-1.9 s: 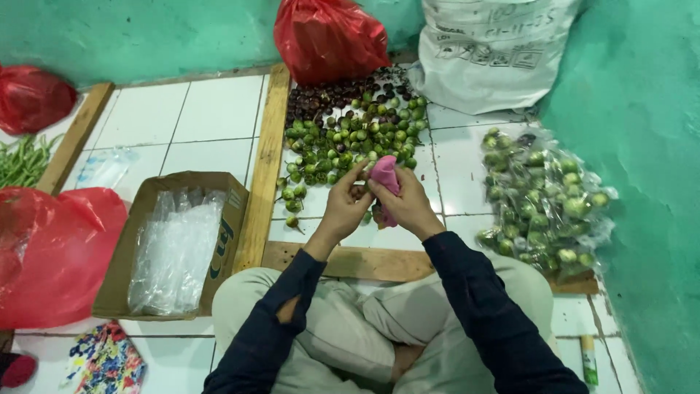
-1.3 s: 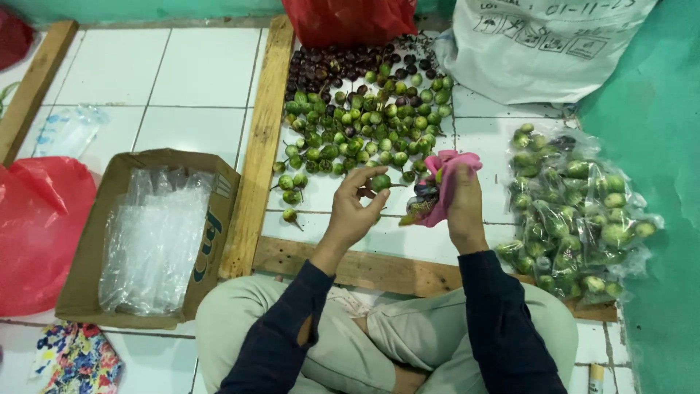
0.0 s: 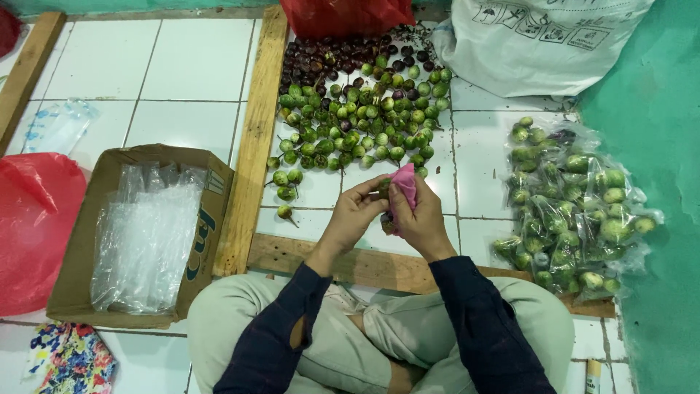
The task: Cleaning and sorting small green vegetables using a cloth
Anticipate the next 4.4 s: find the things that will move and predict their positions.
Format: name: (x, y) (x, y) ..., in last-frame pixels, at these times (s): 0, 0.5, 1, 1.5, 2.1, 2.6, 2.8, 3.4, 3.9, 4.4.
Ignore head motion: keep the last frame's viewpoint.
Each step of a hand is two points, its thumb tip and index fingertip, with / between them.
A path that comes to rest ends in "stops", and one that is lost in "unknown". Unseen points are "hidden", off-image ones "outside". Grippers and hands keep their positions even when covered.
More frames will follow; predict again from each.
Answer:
pink cloth: (404, 188) (412, 193) (416, 193) (415, 191) (409, 187) (389, 199) (399, 196) stops
small round green eggplant: (386, 188) (393, 195) (397, 194) (400, 195) (387, 191) (379, 184) (378, 178) (391, 179) (383, 182) (389, 183)
left hand: (393, 202)/(390, 176) (395, 206)/(396, 184) (394, 201)/(391, 173) (398, 204)/(397, 184) (379, 190)/(389, 191) (369, 190)/(377, 192) (372, 179)/(379, 173) (390, 190)/(389, 172) (376, 184)/(380, 172) (383, 189)/(385, 175)
right hand: (393, 189)/(389, 190) (406, 184)/(400, 197) (414, 179)/(405, 197) (415, 174)/(400, 189) (405, 187)/(406, 186) (379, 204)/(385, 204) (395, 196)/(400, 194) (398, 186)/(387, 189) (397, 183)/(388, 192) (403, 183)/(390, 196)

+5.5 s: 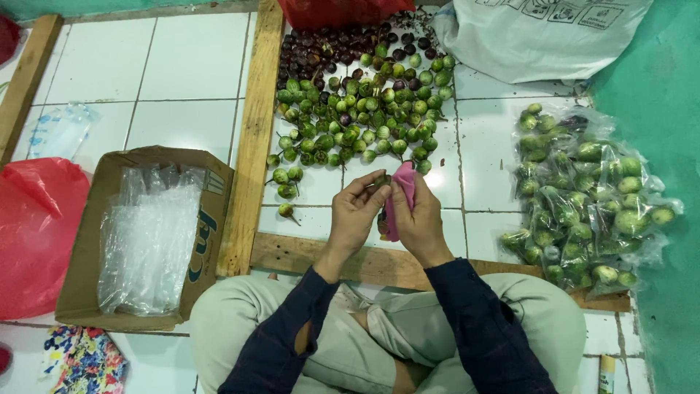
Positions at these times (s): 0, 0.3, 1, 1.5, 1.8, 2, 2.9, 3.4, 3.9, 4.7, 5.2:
pink cloth: (401, 192) (407, 194) (400, 194) (385, 215) (389, 251) (390, 249) (438, 201) (437, 197) (436, 194) (400, 167) (409, 179)
small round green eggplant: (389, 182) (392, 184) (386, 181) (372, 183) (372, 212) (372, 212) (372, 212) (372, 212) (372, 212) hidden hidden
small round green eggplant: hidden hidden hidden hidden hidden hidden hidden hidden hidden (378, 169) (388, 181)
left hand: (388, 190)/(383, 171) (394, 197)/(391, 173) (380, 183)/(388, 177) (374, 184)/(371, 173) (353, 210)/(346, 204) (357, 222)/(353, 217) (372, 179)/(361, 170) (381, 161)/(380, 146) (395, 156)/(404, 146) (386, 180)/(389, 177) (381, 186)/(388, 172)
right hand: (393, 184)/(391, 191) (401, 181)/(396, 193) (394, 185)/(396, 187) (376, 206)/(386, 217) (378, 249)/(390, 248) (380, 247)/(389, 245) (434, 204)/(445, 192) (433, 200)/(440, 191) (433, 198)/(440, 189) (391, 182)/(399, 164) (412, 180)/(401, 169)

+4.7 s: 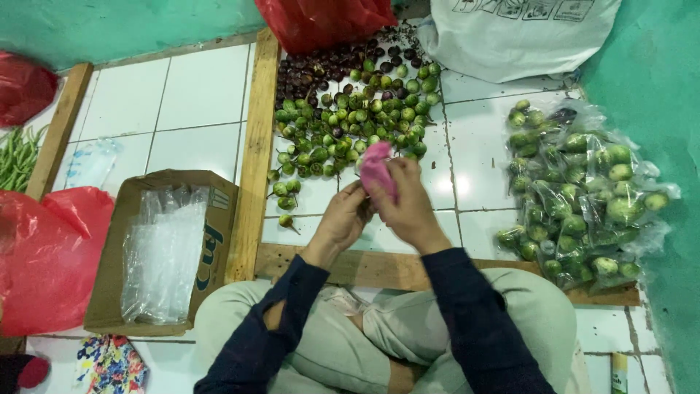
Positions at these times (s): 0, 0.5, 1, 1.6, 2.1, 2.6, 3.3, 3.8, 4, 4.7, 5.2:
pink cloth: (376, 171) (384, 181) (380, 182) (391, 179) (386, 184) (381, 192) (388, 187) (372, 187) (383, 183) (374, 187) (375, 196)
small round green eggplant: (362, 175) (369, 185) (359, 189) (370, 194) (372, 194) (366, 192) (376, 194) (367, 191) (369, 189) (367, 183) (363, 187)
left hand: (370, 184)/(374, 182) (362, 190)/(369, 176) (367, 194)/(359, 177) (372, 204)/(365, 184) (382, 205)/(370, 173) (372, 202)/(368, 177) (379, 201)/(378, 195) (358, 191)/(370, 195) (359, 186)/(372, 188) (368, 193)/(367, 172) (363, 196)/(366, 173)
right hand: (367, 184)/(377, 168) (384, 181)/(378, 172) (376, 178)/(376, 192) (375, 171)/(374, 181) (376, 174)/(370, 183) (369, 183)/(365, 185) (381, 171)/(369, 180) (359, 187)/(354, 176) (379, 167)/(371, 176) (372, 177)/(361, 176) (367, 181)/(362, 184)

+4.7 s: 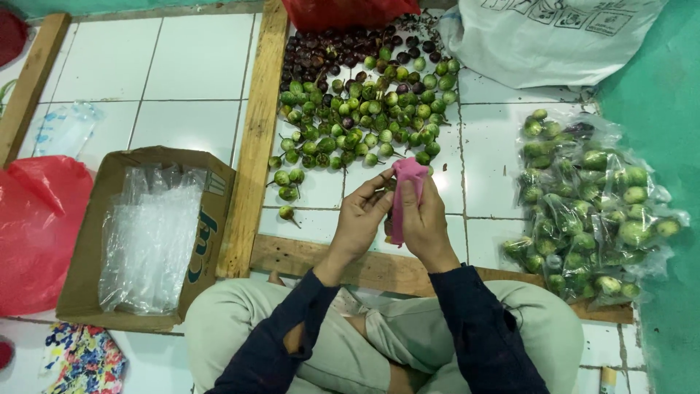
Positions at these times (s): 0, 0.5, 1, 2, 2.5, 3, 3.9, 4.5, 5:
pink cloth: (406, 188) (402, 196) (407, 196) (412, 195) (413, 196) (411, 194) (402, 186) (425, 189) (425, 206)
small round green eggplant: (393, 182) (390, 186) (393, 186) (397, 187) (394, 192) (393, 192) (384, 186) (385, 211) (381, 234)
left hand: (394, 192)/(393, 169) (389, 196)/(395, 171) (399, 199)/(395, 168) (391, 196)/(395, 173) (400, 205)/(396, 172) (396, 204)/(394, 175) (376, 190)/(385, 191) (391, 217)/(383, 203) (381, 246)/(382, 232)
right hand: (407, 178)/(391, 174) (397, 180)/(387, 183) (424, 173)/(396, 180) (413, 178)/(402, 188) (402, 181)/(395, 184) (401, 185)/(398, 186) (389, 189)/(397, 178) (426, 174)/(418, 178) (418, 201)/(428, 199)

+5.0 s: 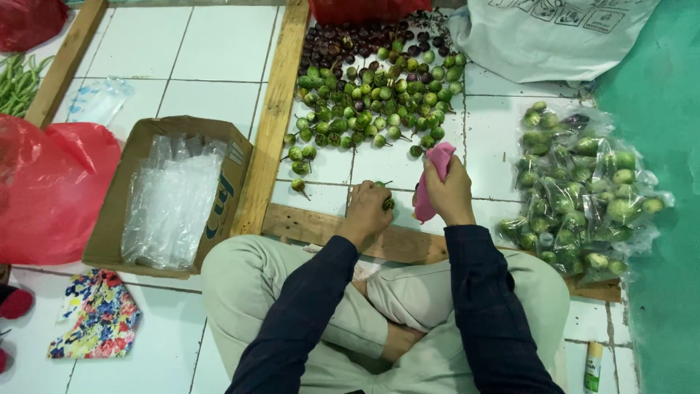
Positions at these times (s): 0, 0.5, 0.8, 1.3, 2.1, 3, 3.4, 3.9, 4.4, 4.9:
pink cloth: (431, 175) (421, 205) (423, 203) (421, 202) (434, 211) stops
small clear plastic bag: hidden hidden hidden hidden hidden (193, 200) (184, 186) (230, 141) (327, 129) (380, 159)
left hand: (388, 211)/(390, 199) (384, 208)/(381, 191) (387, 211)/(383, 195) (361, 213)/(356, 199) (195, 217)/(189, 211) (208, 218)/(210, 216) (187, 204)/(189, 203) (207, 155)/(212, 154) (317, 130)/(314, 123) (381, 175)/(382, 162)
right hand: (425, 161)/(435, 163) (418, 204)/(429, 200) (418, 203)/(436, 195) (412, 199)/(422, 183) (213, 207)/(212, 203) (198, 201)/(204, 196) (205, 198)/(208, 198) (252, 187)/(255, 167) (371, 171)/(376, 170) (396, 165)/(393, 161)

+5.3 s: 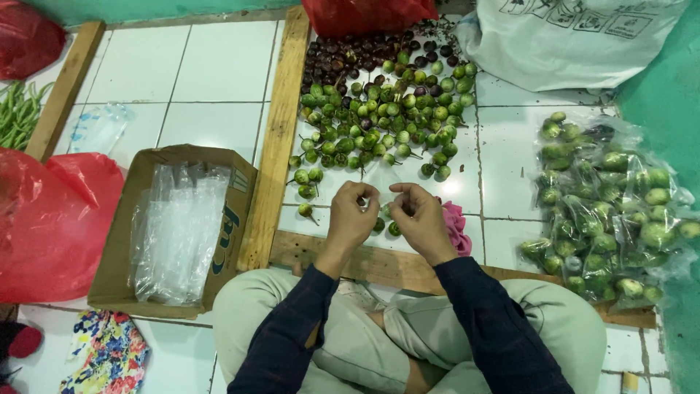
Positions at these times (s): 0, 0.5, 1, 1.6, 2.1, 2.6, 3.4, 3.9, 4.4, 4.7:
small round green eggplant: (394, 229) (394, 229) (394, 229) (394, 229) (394, 229) (394, 229) (392, 203) (390, 194) (377, 200) (377, 197)
small clear plastic bag: (383, 186) (388, 184) (384, 188) (392, 189) (383, 173) (360, 177) (362, 189) (370, 196) stops
left hand: (375, 199)/(378, 197) (385, 202)/(389, 200) (373, 189)/(376, 195) (383, 205)/(389, 183) (368, 194)/(373, 185) (343, 180)/(339, 171) (345, 180)/(344, 180) (359, 182)/(358, 183) (371, 184)/(370, 184) (368, 182)/(368, 182)
right hand: (393, 207)/(391, 190) (395, 202)/(394, 186) (391, 205)/(383, 204) (391, 207)/(398, 176) (404, 201)/(400, 185) (404, 238)/(413, 220) (403, 206)/(402, 201) (408, 195)/(405, 188) (390, 198)/(389, 196) (389, 198)/(387, 201)

